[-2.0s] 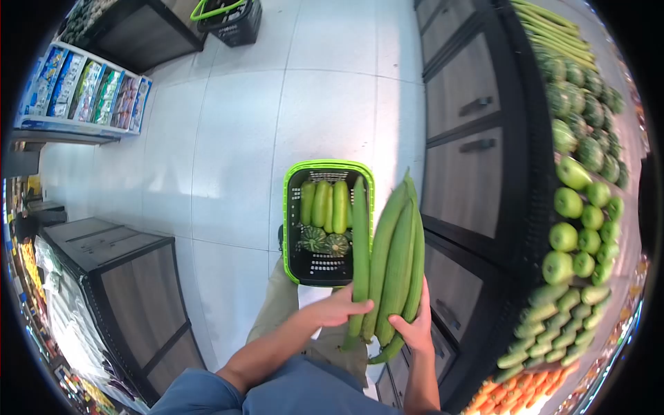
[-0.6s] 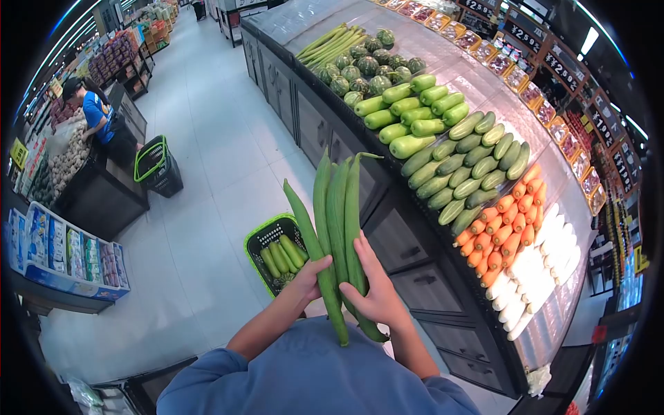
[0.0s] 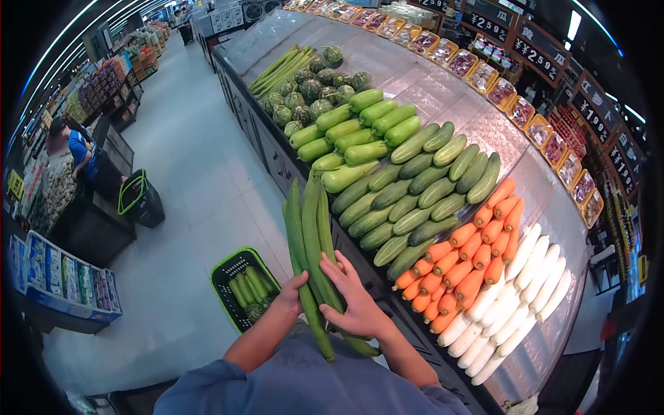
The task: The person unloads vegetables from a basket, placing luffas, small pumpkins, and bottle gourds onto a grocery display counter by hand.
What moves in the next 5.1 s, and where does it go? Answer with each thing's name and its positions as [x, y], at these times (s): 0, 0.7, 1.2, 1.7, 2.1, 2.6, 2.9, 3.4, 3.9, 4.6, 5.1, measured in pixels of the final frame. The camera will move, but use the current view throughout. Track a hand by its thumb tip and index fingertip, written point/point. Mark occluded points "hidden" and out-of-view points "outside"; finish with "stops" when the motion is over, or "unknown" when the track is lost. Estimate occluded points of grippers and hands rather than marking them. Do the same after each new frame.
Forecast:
long green luffa: [327, 254] [249, 146] [192, 87] [185, 73] [207, 34] [232, 38] [240, 39] [249, 29] [267, 31] [284, 50] [278, 48]
long green luffa: hidden hidden hidden hidden [191, 102] [186, 102] [185, 94] [207, 67] [226, 62] [243, 53] [246, 50]
long green luffa: [312, 244] [259, 179] [204, 130] [186, 118] [183, 104] [180, 103] [180, 94] [202, 67] [221, 60] [240, 51] [242, 48]
long green luffa: [303, 278] [258, 201] [205, 148] [184, 131] [183, 113] [179, 108] [178, 98] [198, 70] [216, 64] [233, 53] [236, 50]
left hand: [303, 272]/[330, 260] [271, 201]/[288, 188] [208, 144]/[226, 140] [188, 126]/[199, 124] [182, 106]/[194, 105] [176, 102]/[184, 102] [176, 92]/[184, 92] [200, 67]/[209, 70] [219, 58]/[228, 61] [236, 48]/[246, 52] [239, 46]/[248, 51]
right hand: [325, 310]/[321, 265] [297, 218]/[294, 188] [230, 143]/[212, 139] [203, 111]/[196, 110] [224, 61]/[218, 56] [249, 57]/[250, 57] [253, 48]/[252, 49] [250, 50]/[260, 46] [269, 48]/[280, 46] [286, 71]/[295, 72] [278, 74]/[284, 68]

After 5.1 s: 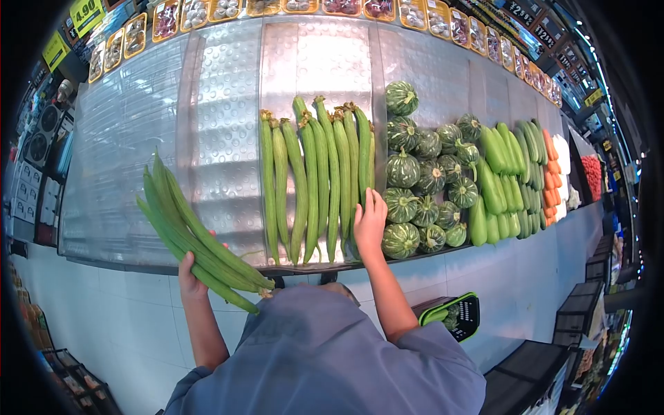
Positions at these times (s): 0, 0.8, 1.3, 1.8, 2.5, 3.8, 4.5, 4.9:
long green luffa: [205, 237] [228, 218] [269, 213] [327, 192] [407, 173] [366, 180] [389, 150] [319, 168]
long green luffa: [192, 244] [214, 227] [211, 224] [203, 246] [190, 237] [193, 251] [201, 244] [185, 245]
long green luffa: hidden [186, 172] [197, 172] [179, 213] [175, 206] [171, 220] hidden hidden
long green luffa: [191, 265] [212, 250] [209, 249] [205, 268] [194, 259] [192, 270] [198, 262] [188, 266]
left hand: [188, 252]/[202, 229] [216, 245]/[230, 210] [218, 251]/[216, 200] [196, 253]/[191, 215] [196, 251]/[190, 212] [192, 260]/[184, 229] [200, 251]/[191, 222] [191, 258]/[183, 227]
right hand: [363, 204]/[371, 188] [313, 243]/[309, 226] [294, 240]/[287, 215] [352, 206]/[337, 205] [405, 164]/[390, 144] [411, 137]/[398, 134] [377, 154]/[401, 134] [313, 154]/[327, 131]

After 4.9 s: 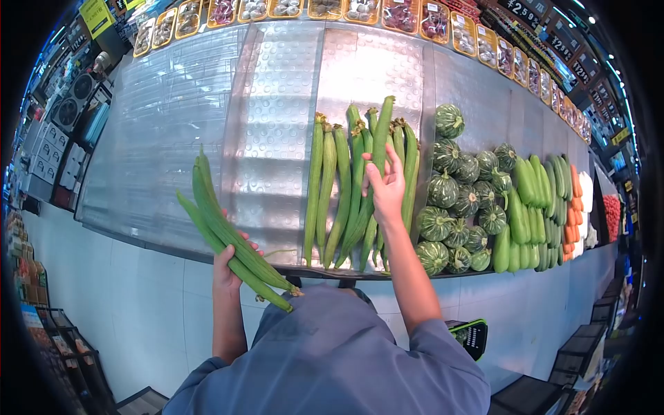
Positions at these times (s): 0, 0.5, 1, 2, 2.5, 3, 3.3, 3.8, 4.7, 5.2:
long green luffa: [375, 178] [335, 186] stops
long green luffa: [225, 233] [203, 246] [203, 240] [252, 211] [342, 249] [368, 211] [353, 229] [347, 249] [341, 226] [354, 188]
long green luffa: hidden hidden hidden [228, 199] [237, 197] [253, 202] [269, 193] [282, 192] [279, 187] [247, 189]
long green luffa: [225, 255] [208, 267] [210, 264] [230, 234] [236, 228] [247, 233] [268, 225] [281, 216] [284, 207] [254, 217]
left hand: [232, 247]/[224, 215] [209, 256]/[202, 228] [211, 252]/[205, 225] [251, 234]/[254, 203] [265, 232]/[255, 207] [276, 239]/[266, 215] [296, 225]/[290, 200] [305, 208]/[306, 196] [297, 193]/[293, 181] [277, 211]/[260, 190]
right hand: [371, 164]/[385, 144] [339, 168]/[346, 154] [334, 170]/[346, 155] [284, 257]/[288, 225] [364, 235]/[340, 224] [388, 234]/[395, 211] [349, 236]/[351, 227] [342, 231]/[326, 244] [351, 257]/[350, 232] [351, 213]/[365, 198]

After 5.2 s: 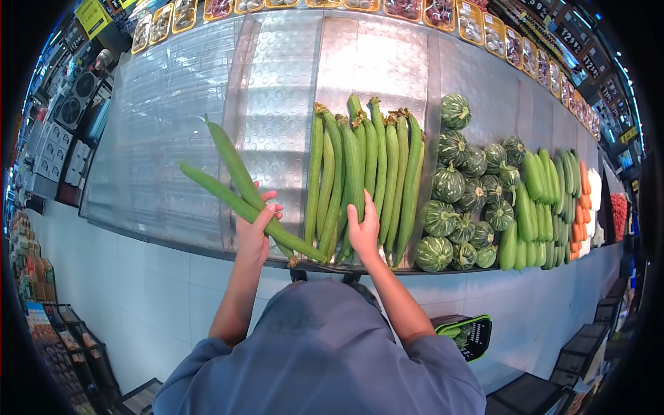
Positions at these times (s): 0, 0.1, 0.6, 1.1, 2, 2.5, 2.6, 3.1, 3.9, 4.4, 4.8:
long green luffa: [243, 184] [238, 189] [239, 199] [253, 200] [274, 224] [307, 235] [314, 234] [315, 221] [420, 245] [343, 245] [313, 217]
long green luffa: [250, 213] [245, 218] [250, 229] [258, 229] [214, 203] [245, 202] [249, 204] [261, 191] [276, 210] [287, 213] [257, 194]
left hand: [273, 207]/[257, 185] [266, 212]/[250, 190] [265, 219]/[251, 197] [265, 215]/[265, 197] [228, 205]/[238, 170] [240, 187]/[253, 159] [246, 185]/[257, 158] [273, 182]/[280, 158] [287, 200]/[285, 180] [280, 191]/[283, 178] [247, 169]/[254, 154]
right hand: [351, 207]/[366, 191] [349, 205]/[365, 189] [346, 217]/[363, 197] [341, 224]/[359, 203] [336, 277]/[341, 251] [376, 271]/[347, 263] [383, 269]/[354, 260] [352, 288]/[343, 261] [381, 240]/[404, 234] [331, 262]/[345, 229] [376, 256]/[366, 237]

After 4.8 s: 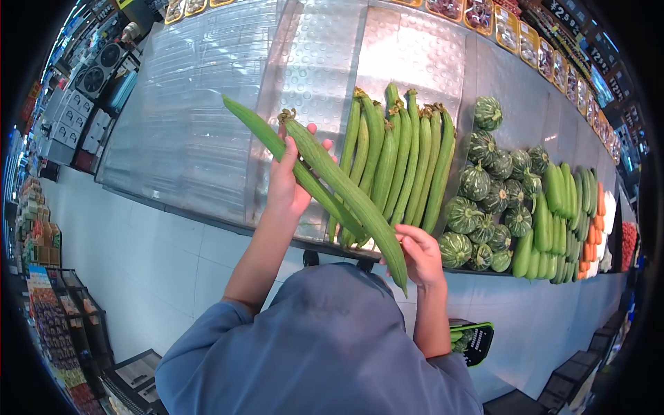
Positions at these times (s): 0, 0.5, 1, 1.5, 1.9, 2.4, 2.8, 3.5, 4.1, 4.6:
long green luffa: [350, 194] [359, 193] [407, 168] [399, 173] [396, 178] stops
long green luffa: [295, 165] [311, 158] [291, 173] [285, 182] [303, 181] [352, 198] [365, 206] [345, 194] [385, 214] [390, 208]
left hand: [289, 139]/[296, 125] [339, 162]/[328, 135] [320, 176]/[314, 157] [310, 182]/[306, 165] [295, 176]/[315, 159] [305, 171]/[327, 134] [306, 185]/[330, 138] [354, 201]/[364, 177] [318, 178]/[339, 179] [311, 184]/[329, 173]
right hand: [406, 240]/[397, 221] [371, 231]/[384, 203] [400, 189]/[411, 178] [394, 192]/[408, 180] [393, 213]/[400, 199] [399, 257]/[391, 237] [403, 264]/[405, 241] [412, 254]/[428, 227] [447, 259]/[464, 236] [502, 245]/[494, 220]

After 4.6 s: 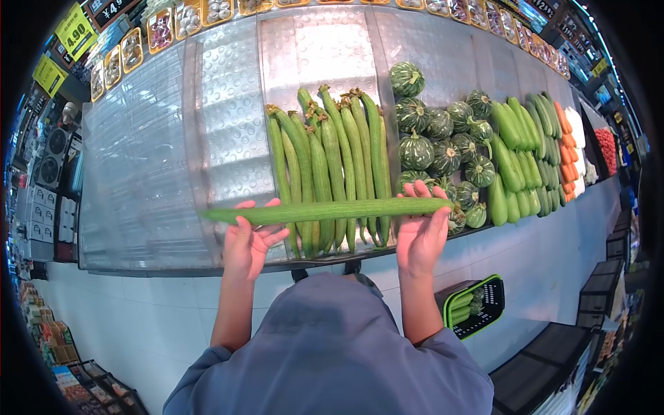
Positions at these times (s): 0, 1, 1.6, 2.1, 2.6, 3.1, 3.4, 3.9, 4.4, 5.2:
long green luffa: [327, 211] [312, 218] [350, 174] [344, 170] [350, 181] [350, 181] [350, 181] hidden hidden hidden
left hand: [237, 217]/[252, 200] [258, 190]/[271, 182] [357, 163]/[353, 149] [348, 176]/[345, 161] [358, 198]/[367, 177] [377, 304]/[388, 299] [378, 301]/[382, 298] [366, 289]/[361, 288] [455, 282]/[453, 279] [499, 299]/[498, 297]
right hand: [447, 209]/[434, 185] [344, 255]/[332, 228] [350, 209]/[357, 188] [350, 194]/[360, 178] [377, 238]/[374, 232] [379, 311]/[378, 307] [356, 368]/[355, 370] [393, 368]/[392, 369] [457, 346]/[457, 343] [461, 358]/[459, 357]

